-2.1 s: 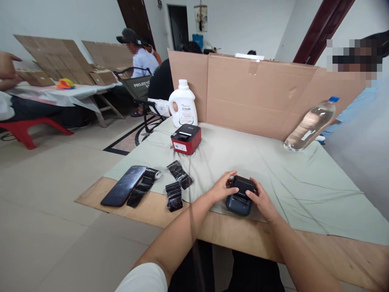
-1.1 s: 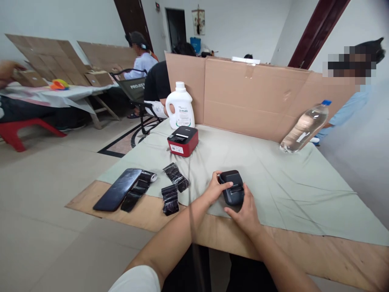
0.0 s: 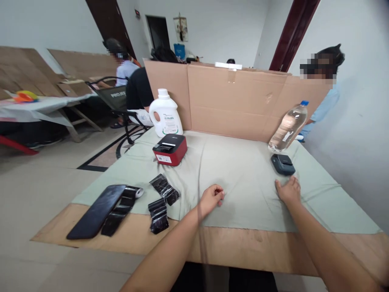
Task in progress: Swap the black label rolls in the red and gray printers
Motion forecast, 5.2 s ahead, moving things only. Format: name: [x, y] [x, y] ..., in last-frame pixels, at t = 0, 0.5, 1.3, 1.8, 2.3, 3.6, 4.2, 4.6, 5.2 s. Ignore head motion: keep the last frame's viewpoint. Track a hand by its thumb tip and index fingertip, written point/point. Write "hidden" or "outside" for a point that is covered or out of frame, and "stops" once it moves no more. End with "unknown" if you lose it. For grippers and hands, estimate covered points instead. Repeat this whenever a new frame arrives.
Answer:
red and black printer: [170, 150] [167, 148] [230, 181] [231, 193] [232, 199] stops
black label roll: hidden hidden hidden hidden hidden [253, 206] [254, 205] [180, 243] [146, 221]
left hand: [226, 193]/[223, 193] [196, 155]/[190, 146] [241, 192]/[228, 173] [216, 195]/[211, 183] [216, 201]/[219, 187] [234, 191]/[237, 187] [233, 195]/[238, 185] [169, 202]/[175, 192] [147, 205]/[160, 197]
right hand: [278, 180]/[295, 177] [279, 194]/[286, 190] [278, 195]/[285, 191] [278, 195]/[284, 191] [247, 206]/[251, 188] [250, 208]/[252, 194] [251, 208]/[249, 195] stops

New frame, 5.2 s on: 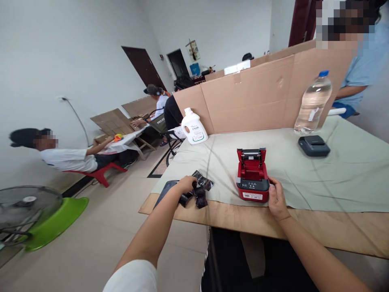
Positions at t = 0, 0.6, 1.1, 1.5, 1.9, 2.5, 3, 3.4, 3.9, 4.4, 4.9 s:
black label roll with white core: [178, 196] [176, 199] [184, 177] [234, 194] [256, 180] [256, 178] [254, 177] [253, 176] [253, 176] hidden hidden
left hand: [190, 191]/[198, 186] [180, 189]/[187, 182] [184, 181]/[188, 175] [238, 200]/[246, 189] [250, 184]/[258, 179] [251, 177]/[256, 169] [253, 177]/[255, 172] [250, 161]/[252, 158] [244, 170]/[246, 163] [243, 182]/[246, 175] [242, 183]/[244, 177]
right hand: [271, 187]/[268, 177] [270, 187]/[268, 178] [270, 186]/[267, 178] [270, 187]/[268, 178] [261, 192]/[268, 177] [257, 198]/[255, 187] [255, 196]/[253, 187] [257, 195]/[253, 186] [256, 195]/[252, 186] [254, 193]/[262, 178] [253, 192]/[261, 177]

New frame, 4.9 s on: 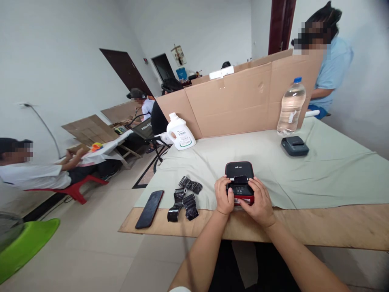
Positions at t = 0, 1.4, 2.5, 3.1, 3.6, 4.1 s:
gray portable printer: [295, 146] [295, 146] [295, 146] [295, 146] [291, 143] [264, 152]
red and black printer: [240, 182] [235, 181] [181, 154] stops
left hand: [230, 189]/[231, 182] [222, 182]/[222, 174] [172, 157]/[170, 156] [219, 169]/[223, 173] [223, 168]/[226, 172] [227, 168]/[226, 169]
right hand: [240, 197]/[248, 181] [251, 191]/[248, 179] [242, 195]/[239, 190] [242, 204]/[239, 203] [286, 151]/[306, 142] [263, 159]/[275, 150]

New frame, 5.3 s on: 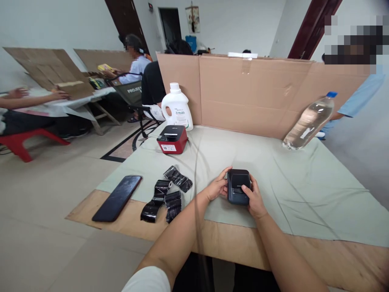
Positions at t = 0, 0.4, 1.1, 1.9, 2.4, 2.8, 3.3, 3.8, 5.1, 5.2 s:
gray portable printer: [238, 187] [239, 187] [241, 200] [237, 202] [237, 202] [237, 204] [238, 201] [238, 202] stops
black label roll: [173, 206] [173, 206] [173, 206] [173, 206] [173, 206] [173, 206] [173, 206] [173, 206] [241, 206] [240, 206]
white roll with dark label strip: hidden hidden [241, 192] [241, 192] [239, 190] [238, 187] [223, 173] [135, 200] [141, 202] [141, 202]
left hand: [229, 183]/[230, 168] [231, 182]/[230, 168] [234, 191]/[236, 178] [234, 185]/[232, 184] [235, 189]/[238, 189] [235, 185]/[236, 186] [220, 171]/[219, 173] [129, 206]/[135, 199] [242, 203]/[248, 195] [241, 198]/[247, 192]
right hand: [243, 184]/[247, 173] [245, 188]/[248, 172] [258, 179]/[250, 183] [251, 180]/[249, 179] [251, 182]/[251, 179] [244, 186]/[244, 180] [249, 183]/[244, 177] stops

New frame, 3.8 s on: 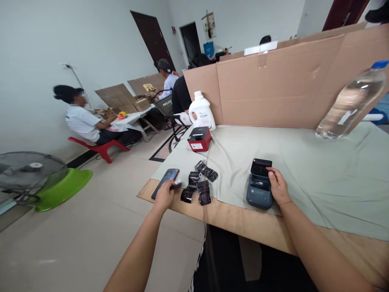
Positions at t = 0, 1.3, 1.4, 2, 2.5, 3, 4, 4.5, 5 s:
gray portable printer: [260, 190] [261, 190] [260, 190] [260, 190] [260, 190] [259, 191] [248, 179] [294, 157] [350, 156]
black label roll: [204, 192] [262, 193] [262, 193] [261, 191] [261, 196] hidden hidden hidden hidden
left hand: [172, 189]/[176, 185] [264, 190]/[270, 183] [263, 186]/[269, 180] [261, 184]/[263, 181] [261, 190]/[249, 167] [257, 186]/[253, 169] [245, 172]/[242, 166] [250, 173]/[248, 173] [253, 176]/[251, 177]
right hand: [270, 172]/[266, 169] [272, 171]/[265, 169] [272, 171]/[265, 169] [273, 171]/[266, 170] [274, 172]/[271, 173] [259, 181]/[263, 173] [258, 181]/[257, 171] [300, 155]/[303, 156] [357, 160]/[364, 158]

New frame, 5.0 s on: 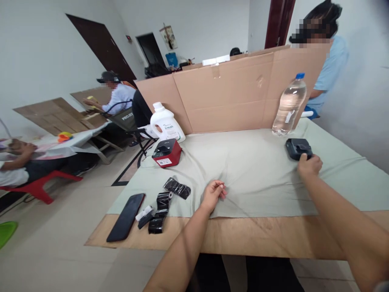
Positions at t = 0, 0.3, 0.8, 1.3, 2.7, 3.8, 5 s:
red and black printer: [167, 153] [167, 153] [168, 154] [168, 151] [229, 179] stops
left hand: [224, 184]/[224, 184] [237, 204]/[240, 202] [176, 147]/[170, 143] [175, 152]/[164, 153] [216, 176]/[213, 163] [215, 181]/[213, 168] [239, 174]/[233, 172]
right hand: [303, 151]/[308, 148] [256, 197]/[253, 183] [267, 214]/[259, 195] [267, 212]/[259, 196] [266, 211]/[260, 196] [230, 196]/[228, 183] [247, 183]/[245, 185]

